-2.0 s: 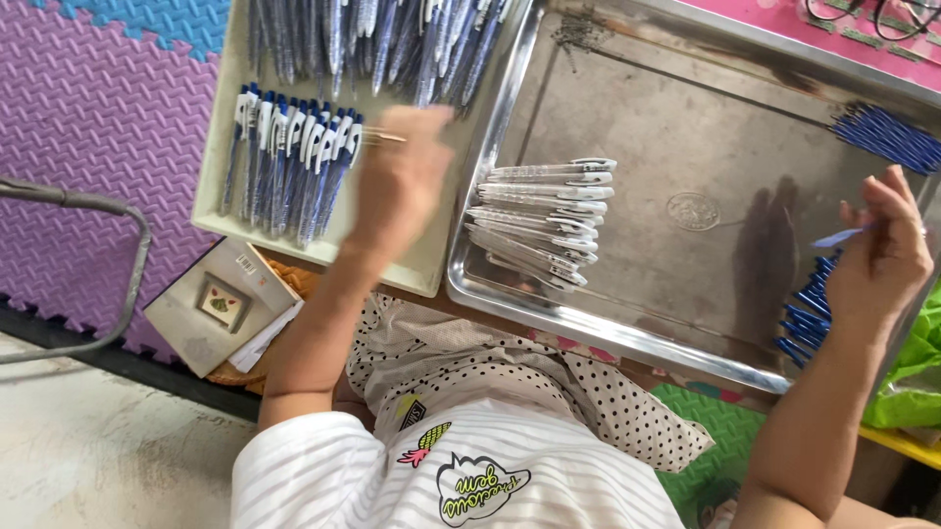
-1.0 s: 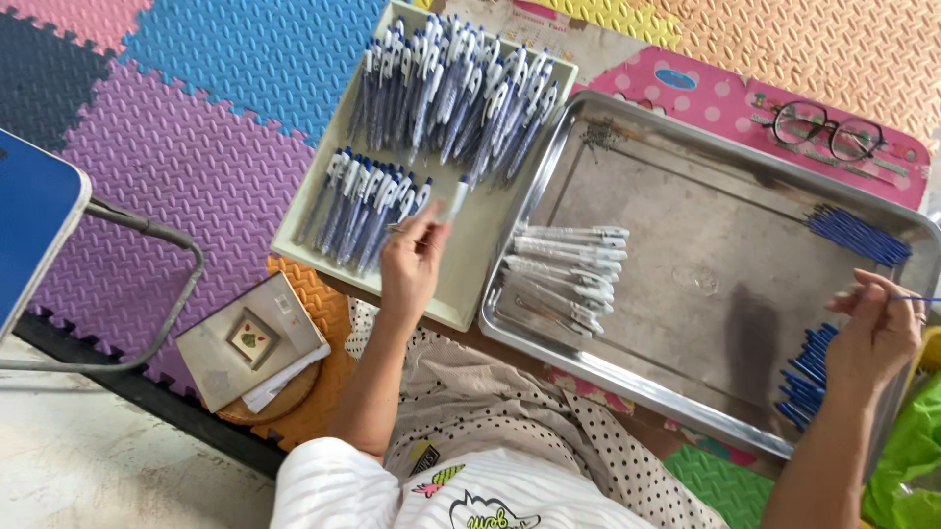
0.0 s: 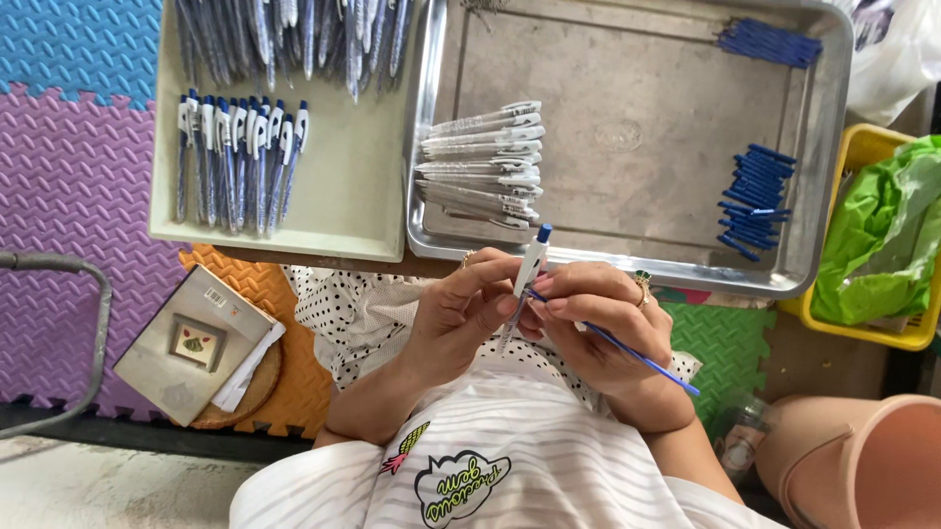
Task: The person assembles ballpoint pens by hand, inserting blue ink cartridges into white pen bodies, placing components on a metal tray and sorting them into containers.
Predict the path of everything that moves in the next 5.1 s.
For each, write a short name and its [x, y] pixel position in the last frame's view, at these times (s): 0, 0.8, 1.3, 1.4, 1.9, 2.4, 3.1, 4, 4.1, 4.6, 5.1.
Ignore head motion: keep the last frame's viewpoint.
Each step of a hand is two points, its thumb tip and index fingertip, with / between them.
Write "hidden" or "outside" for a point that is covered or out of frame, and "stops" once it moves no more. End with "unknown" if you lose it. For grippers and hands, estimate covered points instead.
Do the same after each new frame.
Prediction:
thin blue ink refill: [615, 341] [619, 372] [630, 363] [633, 361] [606, 376] [571, 343] [559, 363] [597, 275] [587, 279] [616, 261] [670, 279]
clear pen barrel with white clip: [523, 287] [529, 298] [513, 312] [512, 310] [521, 309] [500, 291] [493, 295] [525, 332] [528, 330] [523, 344] [502, 263]
blue pen plunger: [544, 234] [546, 261] [547, 275] [548, 270] [560, 267] [520, 223] [510, 252] [546, 264] [550, 265] [570, 271] [603, 254]
left hand: [510, 299]/[530, 262] [523, 318]/[525, 277] [519, 323]/[515, 283] [520, 324]/[516, 285] [530, 323]/[524, 289] [509, 299]/[514, 264] [495, 306]/[495, 270] [533, 355]/[539, 306] [536, 346]/[543, 310] [529, 350]/[546, 323] [512, 281]/[522, 259]
right hand: [534, 300]/[551, 310] [539, 316]/[557, 329] [544, 316]/[579, 334] [547, 312]/[582, 337] [567, 323]/[587, 345] [509, 293]/[531, 314] [495, 303]/[509, 318] [552, 279]/[562, 283] [546, 275]/[552, 292] [592, 248]/[567, 254] [643, 246]/[624, 242]

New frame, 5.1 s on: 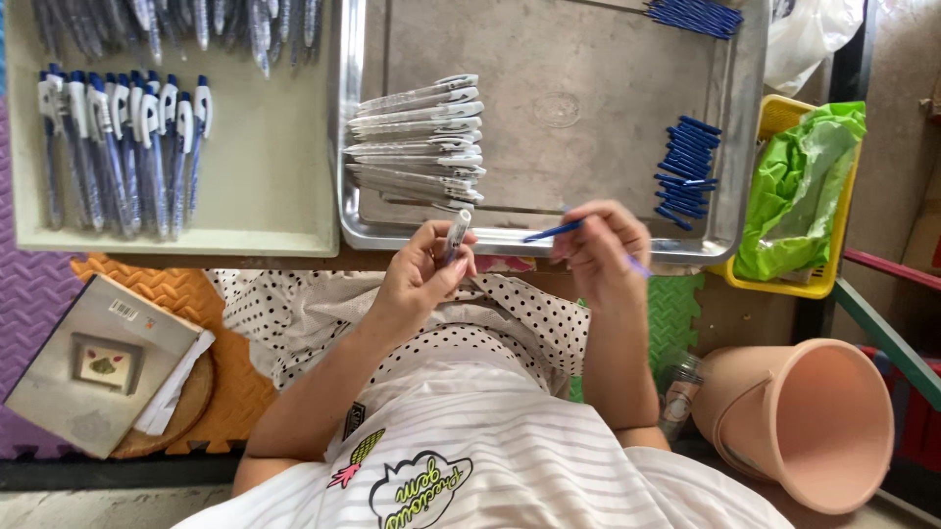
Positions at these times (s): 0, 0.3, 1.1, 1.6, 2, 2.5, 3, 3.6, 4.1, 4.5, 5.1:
thin blue ink refill: [620, 251] [564, 299] [732, 189] [693, 192] [557, 257] [545, 238] [566, 217] [576, 211] [644, 180] [703, 135] [740, 32]
clear pen barrel with white clip: [453, 247] [480, 270] [470, 281] [469, 269] [482, 253] [453, 200] [466, 136] [447, 94] [467, 173] [410, 104] outside
blue pen plunger: [554, 231] [518, 273] [695, 160] [695, 161] [694, 166] [694, 166] [694, 166] [694, 166] [694, 166] hidden hidden
thin blue ink refill: hidden hidden hidden hidden hidden [486, 210] [515, 179] [532, 165] [615, 121] [664, 77] [700, 7]
left hand: [465, 265]/[474, 241] [506, 282]/[502, 284] [493, 299]/[493, 293] [479, 281]/[499, 240] [472, 277]/[488, 221] [419, 196]/[427, 176] [441, 99]/[446, 88] [410, 44]/[419, 35] [517, 177]/[502, 155] [492, 120]/[507, 87] outside
right hand: [593, 220]/[574, 217] [522, 284]/[522, 266] [701, 180]/[702, 165] [685, 179]/[690, 164] [514, 252]/[509, 233] [516, 218]/[496, 202] [533, 194]/[525, 184] [546, 193]/[539, 181] [619, 151]/[614, 144] [674, 106]/[675, 96] [724, 9]/outside

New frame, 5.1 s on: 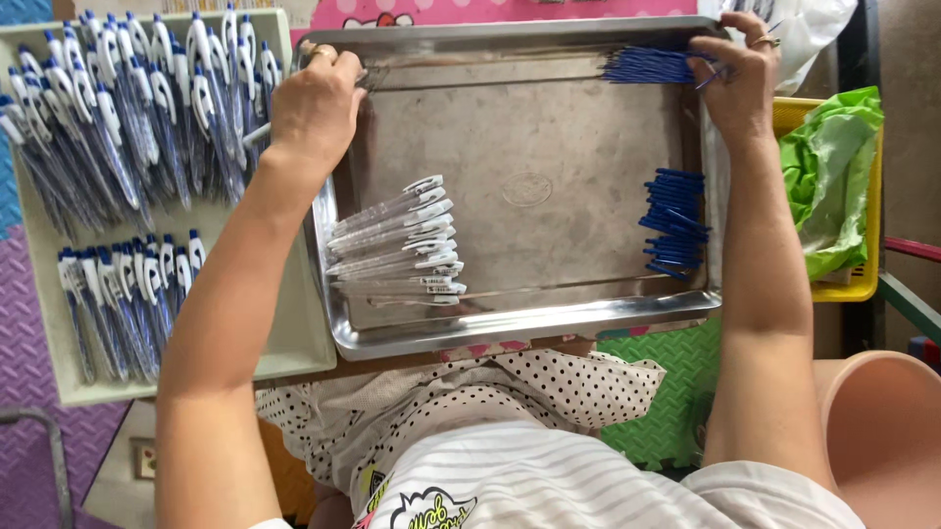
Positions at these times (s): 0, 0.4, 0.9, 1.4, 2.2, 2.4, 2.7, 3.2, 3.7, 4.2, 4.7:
thin blue ink refill: [712, 76] [749, 154] [746, 183] [766, 205] [465, 364] [447, 312] [434, 310] [544, 334] [510, 346] [522, 357] [494, 382]
clear pen barrel with white clip: [279, 125] [264, 250] [278, 271] [284, 284] [391, 365] [382, 326] [377, 310] [381, 307] hidden hidden hidden
steel tray: [525, 185] [529, 186] [524, 213] [520, 232] stops
clear pen barrel with white clip: [200, 293] [200, 293] [200, 293] [200, 293] [200, 293] [200, 293] [200, 293] [217, 285] [386, 328] [439, 345] [433, 337]
blue pen plunger: hidden hidden hidden hidden [181, 238] [181, 238] [181, 238] [185, 245] [345, 281] [412, 300] [408, 306]
left hand: [362, 91]/[350, 77] [325, 202]/[300, 161] [320, 241]/[290, 198] [336, 267]/[292, 217] [341, 387]/[341, 335] [183, 412]/[98, 416] [161, 348]/[131, 337] [230, 295]/[202, 298] [391, 346]/[394, 314] [443, 364]/[444, 332] [439, 366]/[436, 332]
right hand: [691, 56]/[693, 39] [729, 115]/[726, 105] [724, 142]/[715, 147] [750, 162]/[777, 133] [427, 367]/[414, 361] [415, 324]/[403, 321] [406, 314]/[395, 310] [574, 327]/[515, 324] [459, 377]/[478, 362] [454, 360]/[475, 357] [429, 358]/[442, 368]

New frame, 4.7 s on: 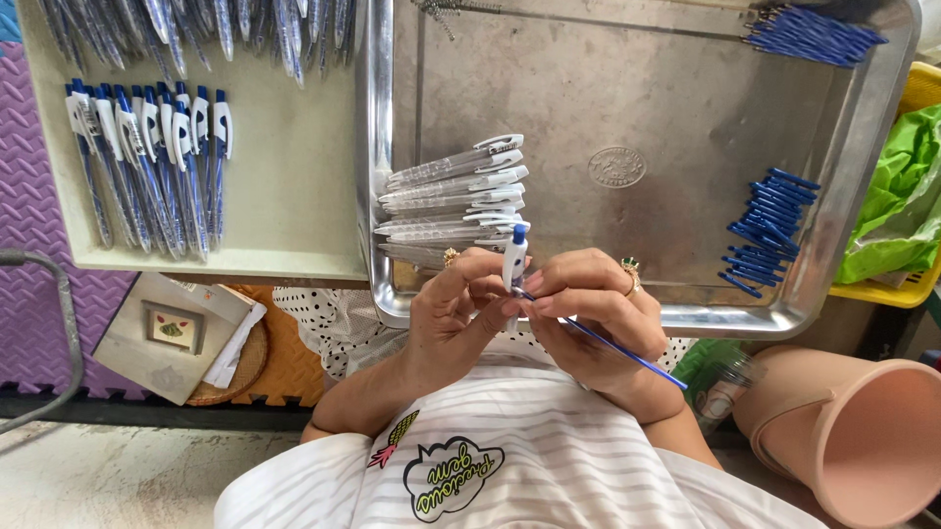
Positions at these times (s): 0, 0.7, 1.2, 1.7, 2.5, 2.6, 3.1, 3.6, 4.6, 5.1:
thin blue ink refill: [603, 339] [590, 360] [631, 275] [656, 283] [651, 274] [642, 274] [807, 287] [791, 269] [608, 261] [624, 261]
clear pen barrel with white clip: [513, 267] [514, 281] [537, 293] [549, 315] [521, 300] [519, 303] [520, 300] [516, 295] [515, 258] [462, 254]
blue pen plunger: [519, 232] [522, 255] [567, 254] [594, 270] [606, 227] [605, 226] [779, 232] [761, 230] [774, 232] [774, 232]
thin blue ink refill: hidden hidden hidden hidden hidden hidden hidden hidden [520, 257] [554, 244]
left hand: [515, 301]/[516, 263] [507, 298]/[500, 268] [530, 314]/[544, 288] [538, 334]/[557, 310] [514, 319]/[529, 292] [512, 321]/[526, 291] [507, 316]/[519, 288] [506, 311]/[516, 284] [501, 343]/[510, 252] [422, 263]/[438, 243]
right hand: [522, 295]/[542, 311] [529, 290]/[530, 309] [609, 269]/[563, 234] [602, 266]/[584, 268] [634, 234]/[629, 232] [632, 229]/[628, 229] [806, 241]/[808, 242] [763, 235]/[777, 224] [579, 241]/[564, 229] [596, 243]/[583, 234]

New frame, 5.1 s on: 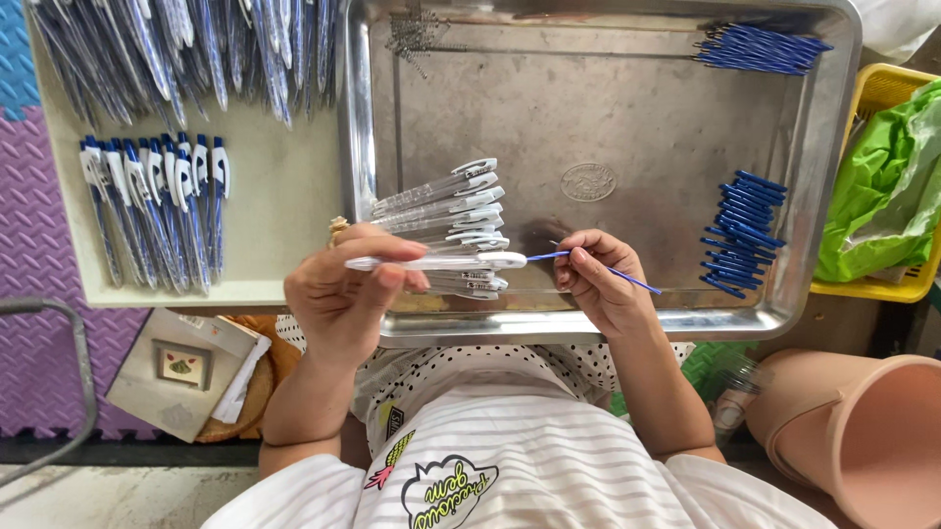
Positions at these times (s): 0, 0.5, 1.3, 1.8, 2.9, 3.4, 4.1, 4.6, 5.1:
thin blue ink refill: [609, 269] [639, 266] [656, 270] [762, 198] [810, 114] [579, 238] [519, 238] [556, 239] [639, 199]
clear pen barrel with white clip: [435, 263] [384, 245] [506, 143] [468, 128] [371, 23] [469, 173] [431, 235] [418, 233] hidden
thin blue ink refill: [541, 257] [576, 237] [613, 227] [716, 149] [762, 48] hidden hidden hidden hidden
clear pen barrel with white clip: [219, 204] [219, 204] [219, 204] [219, 204] [219, 204] [219, 204] [219, 204] [220, 194] [328, 240]
blue pen plunger: hidden hidden hidden hidden hidden [209, 136] [209, 136] [217, 134] [301, 166]
left hand: [400, 274]/[417, 256] [307, 238]/[342, 234] [544, 148]/[543, 136] [509, 140]/[502, 122] [443, 48]/[422, 16] [483, 166]/[477, 154] [121, 228]/[115, 214] [242, 206]/[213, 198] [342, 250]/[328, 212]
right hand: [580, 253]/[568, 245] [607, 241]/[596, 231] [636, 237]/[637, 235] [746, 160]/[741, 163] [782, 70]/[788, 47] [512, 228]/[507, 198] [480, 232]/[466, 222] [561, 241]/[521, 237] [578, 223]/[591, 209]

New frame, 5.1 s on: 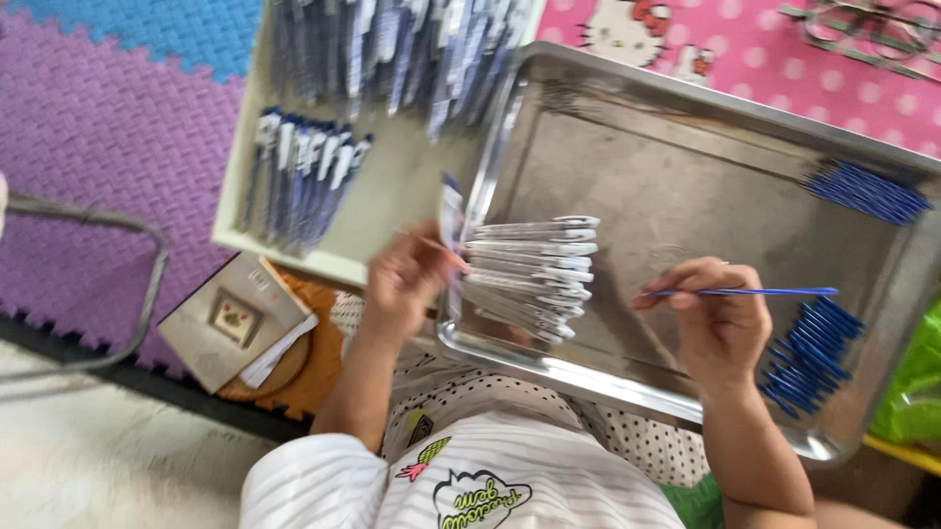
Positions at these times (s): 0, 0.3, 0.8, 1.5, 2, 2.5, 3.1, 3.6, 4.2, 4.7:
thin blue ink refill: [740, 291] [757, 351] [715, 397] [708, 415] [707, 424] [710, 314] [789, 301] [805, 371] [878, 379] [687, 296]
clear pen barrel with white clip: [451, 247] [614, 313] [627, 317] [620, 334] [616, 316] [636, 372] [633, 381] [580, 330] [581, 324] [615, 265]
blue pen plunger: [447, 181] [614, 261] [623, 287] [610, 312] [618, 285] [668, 295] [734, 308] [744, 341] [861, 325] [878, 338]
left hand: [457, 259]/[456, 224] [615, 334]/[624, 297] [619, 338]/[628, 302] [614, 350]/[616, 320] [613, 342]/[610, 312] [633, 382]/[649, 356] [627, 395]/[648, 370] [574, 348]/[588, 313] [565, 347]/[583, 310] [598, 284]/[639, 253]
right hand: [676, 296]/[688, 288] [668, 329]/[698, 340] [657, 335]/[665, 347] [654, 346]/[659, 367] [640, 362]/[646, 368] [661, 328]/[669, 312] [754, 283]/[741, 276] [742, 349]/[733, 336] [851, 342]/[846, 332] [645, 274]/[629, 266]

